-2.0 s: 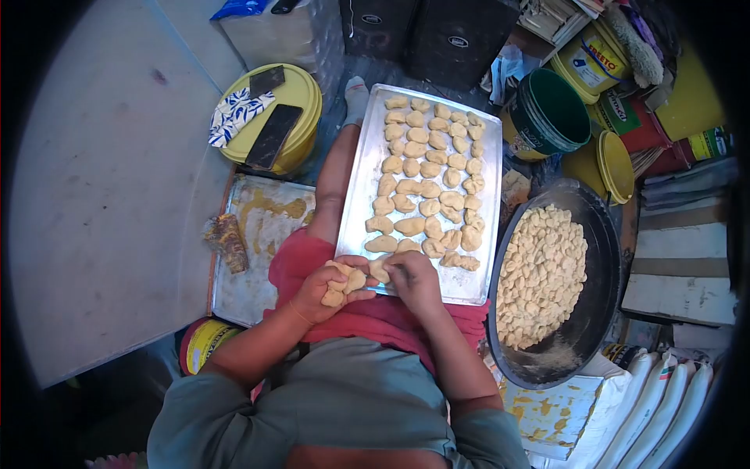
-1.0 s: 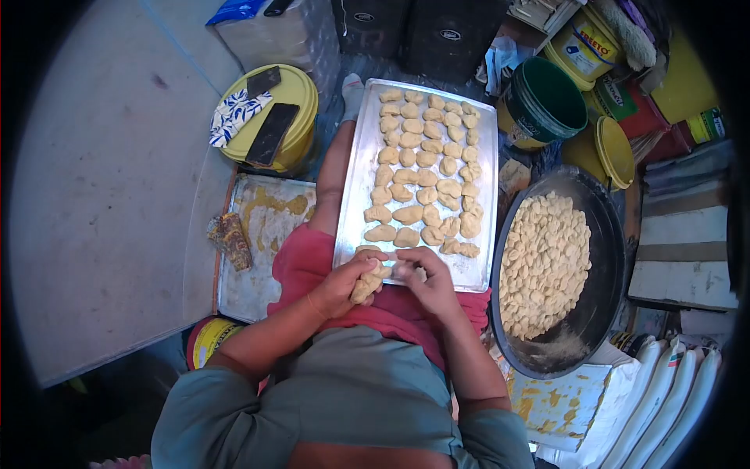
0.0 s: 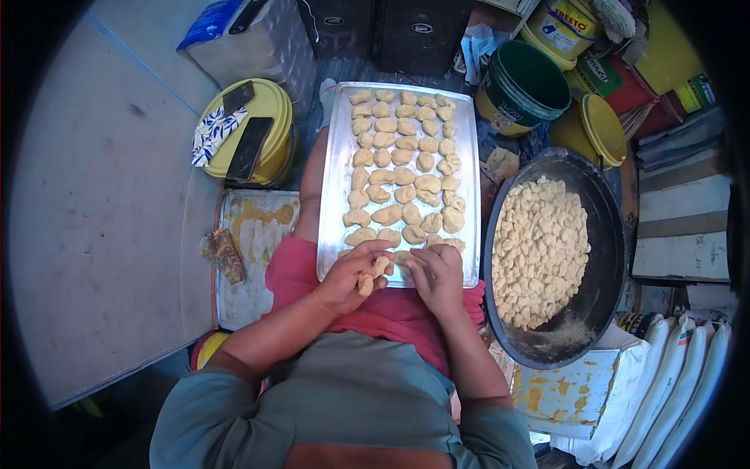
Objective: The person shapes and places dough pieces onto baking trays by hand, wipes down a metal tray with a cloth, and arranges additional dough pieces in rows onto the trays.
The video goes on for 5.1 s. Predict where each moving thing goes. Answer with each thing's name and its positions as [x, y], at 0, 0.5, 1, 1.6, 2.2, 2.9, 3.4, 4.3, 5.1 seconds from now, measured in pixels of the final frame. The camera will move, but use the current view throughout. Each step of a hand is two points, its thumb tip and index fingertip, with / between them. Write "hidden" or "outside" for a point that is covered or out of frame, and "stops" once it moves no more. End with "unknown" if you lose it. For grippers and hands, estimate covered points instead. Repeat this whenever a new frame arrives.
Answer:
metal baking tray with rows of dough: [401, 182] [401, 182] [401, 182] [405, 176] [411, 176] [429, 161] [416, 168] stops
handful of dough pieces: [373, 274] [451, 262] [448, 262] [439, 255] stops
left hand: [371, 271]/[388, 244] [432, 276]/[449, 262] [422, 274]/[432, 262] [267, 258]/[268, 249] [341, 185]/[349, 188] [266, 252]/[264, 248] [299, 289]/[299, 280] [224, 362]/[236, 347] [227, 264]/[224, 261]
right hand: [410, 267]/[416, 252] [458, 274]/[467, 262] [454, 270]/[458, 259] [467, 229]/[488, 207] [477, 206]/[460, 206] [505, 199]/[504, 193] [294, 307]/[290, 293] [387, 336]/[377, 335] [300, 306]/[296, 289]

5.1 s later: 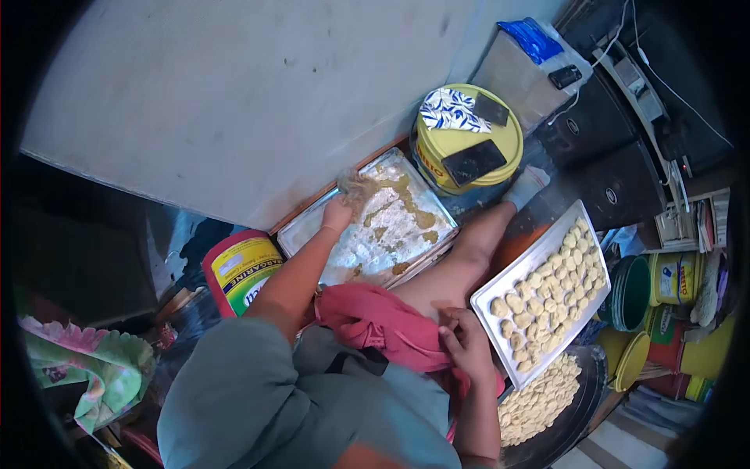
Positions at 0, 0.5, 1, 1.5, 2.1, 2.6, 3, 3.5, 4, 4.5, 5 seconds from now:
mottled yellow-brown rag: [355, 191] [417, 243] [420, 243] [422, 242] [419, 241] [423, 242] [423, 242] [422, 244] [416, 241] stops
red margarine bucket: [245, 273] [245, 273] [245, 273] [245, 273] [221, 313] [225, 350] stops
green butterfly-print curtain: [88, 369] [88, 369] [88, 369] [88, 369] [88, 369] [88, 369] [88, 369] [76, 265] [83, 256] stops
left hand: [355, 206]/[350, 199] [350, 246]/[337, 234] [295, 237]/[282, 243] [313, 320]/[313, 293] [181, 289]/[185, 268] [111, 272]/[71, 305] [142, 312]/[115, 272] [197, 230]/[194, 227] [242, 283]/[258, 277] [321, 212]/[316, 197] [338, 197]/[330, 191]
right hand: [442, 328]/[447, 312] [413, 257]/[437, 228] [415, 256]/[435, 229] [416, 256]/[437, 231] [414, 257]/[433, 231] [416, 258]/[436, 233] [416, 258]/[437, 232] [415, 258]/[437, 233] [411, 257]/[430, 230] stops

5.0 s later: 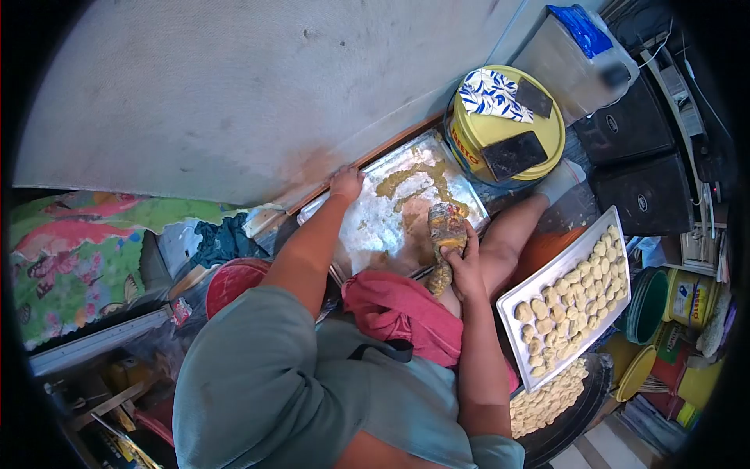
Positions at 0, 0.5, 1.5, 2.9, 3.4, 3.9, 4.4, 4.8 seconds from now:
empty shiny metal baking tray: hidden hidden [398, 240] [400, 215] [397, 210] [392, 211] [400, 211] [400, 243]
yellow-stained metal tray: [393, 205] [391, 205] [196, 265] [258, 305] stops
mottled yellow-brown rag: [446, 234] [447, 235] [461, 247] [460, 240] [462, 242] [463, 242] [460, 240] [478, 251]
left hand: [363, 177]/[355, 170] [355, 182]/[352, 179] [87, 268]/[88, 257] [341, 190]/[336, 180] [335, 186]/[333, 181] [333, 181]/[332, 178] [348, 190]/[338, 189] [343, 213]/[326, 211]
right hand: [442, 249]/[463, 220] [442, 250]/[463, 220] [452, 262]/[476, 234] [452, 256]/[475, 226] [455, 256]/[476, 228] [456, 256]/[477, 229] [454, 253]/[475, 225] [472, 267]/[496, 239]

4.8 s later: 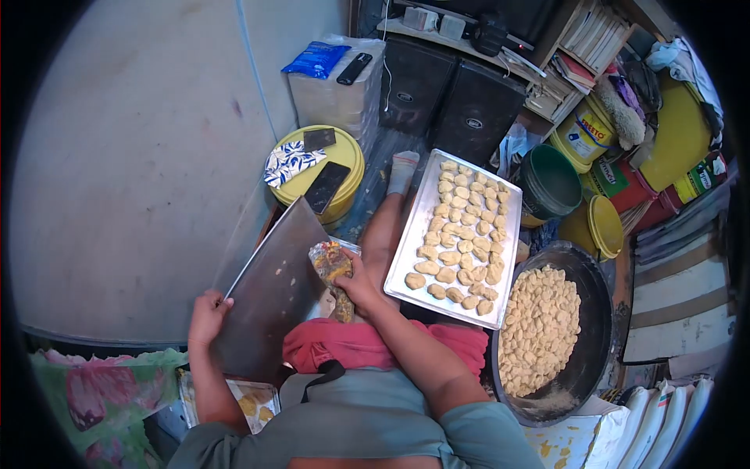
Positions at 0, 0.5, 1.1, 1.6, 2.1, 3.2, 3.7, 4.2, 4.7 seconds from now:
empty shiny metal baking tray: [275, 299] [350, 284] [363, 247] [203, 261] [202, 324] [204, 314] [183, 264] [277, 201] [471, 231]
mottled yellow-brown rag: [332, 267] [342, 300] [431, 298] [342, 225] [295, 163] [201, 246] [214, 319] [401, 183] [536, 261]
left hand: [228, 301]/[219, 306] [308, 346]/[302, 338] [244, 316]/[274, 302] [161, 338]/[167, 311] [159, 395]/[159, 365] [154, 378]/[153, 350] [143, 342]/[143, 313] [255, 292]/[247, 263] [456, 300]/[478, 292]
right hand: [333, 280]/[340, 250] [338, 282]/[336, 272] [437, 267]/[417, 259] [300, 268]/[322, 233] [275, 175]/[294, 144] [212, 284]/[182, 247] [222, 362]/[192, 324] [432, 185]/[408, 175] [532, 259]/[523, 250]

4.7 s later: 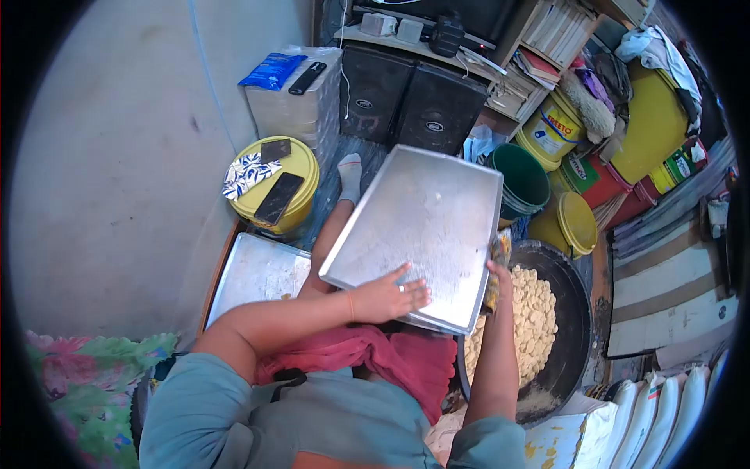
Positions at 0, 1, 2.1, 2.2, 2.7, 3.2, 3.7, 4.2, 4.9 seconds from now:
empty shiny metal baking tray: [420, 237] [413, 225] [413, 225] [413, 225] [421, 228] [419, 221] [419, 221] [416, 222] [411, 214]
mottled yellow-brown rag: [498, 264] [432, 242] [270, 159] [270, 159] [270, 159] [270, 159] [270, 159] [270, 159] [222, 130]
dark square scraper: [275, 150] [275, 150] [351, 272] [366, 280] [396, 242] [429, 312] [434, 225] [466, 199] [285, 158]
left hand: [404, 309]/[427, 300] [276, 180]/[263, 172] [333, 262]/[342, 247] [352, 271]/[356, 250] [353, 271]/[352, 243] [352, 271]/[350, 243] [350, 272]/[353, 246] [350, 271]/[352, 247] [221, 135]/[213, 141]
right hand: [489, 263]/[481, 253] [426, 216]/[428, 211] [356, 269]/[341, 239] [384, 295]/[371, 268] [397, 252]/[393, 225] [435, 314]/[425, 289] [449, 228]/[438, 205] [465, 198]/[467, 183] [301, 150]/[320, 145]

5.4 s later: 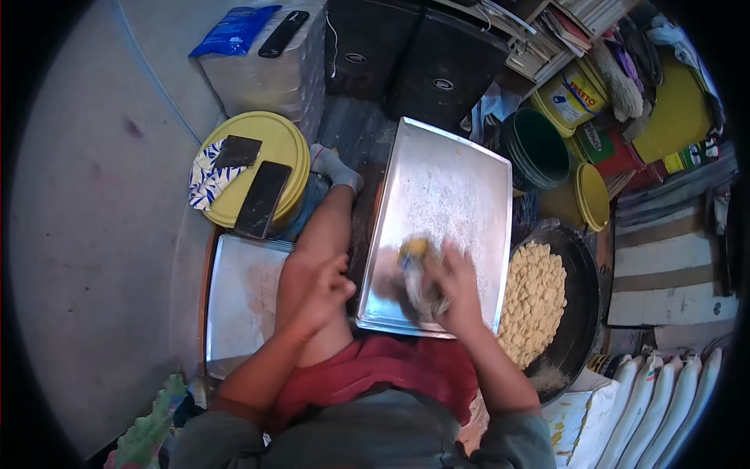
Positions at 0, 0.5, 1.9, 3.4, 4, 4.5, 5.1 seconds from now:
mottled yellow-brown rag: [422, 277] [476, 120] [414, 262] [303, 145] [245, 174] stops
black smartphone: [262, 200] [262, 200] [236, 26] [268, 25] stops
left hand: [348, 284]/[339, 254] [371, 302]/[361, 266] [224, 34]/[228, 10] [374, 239]/[363, 208] [505, 305]/[511, 278] [530, 294]/[528, 282] [510, 287]/[502, 271]
right hand: [428, 297]/[425, 258] [478, 131]/[476, 115] [415, 296]/[399, 258] [316, 117]/[300, 127] [536, 302]/[547, 300] [518, 287]/[537, 281] [514, 292]/[532, 286]

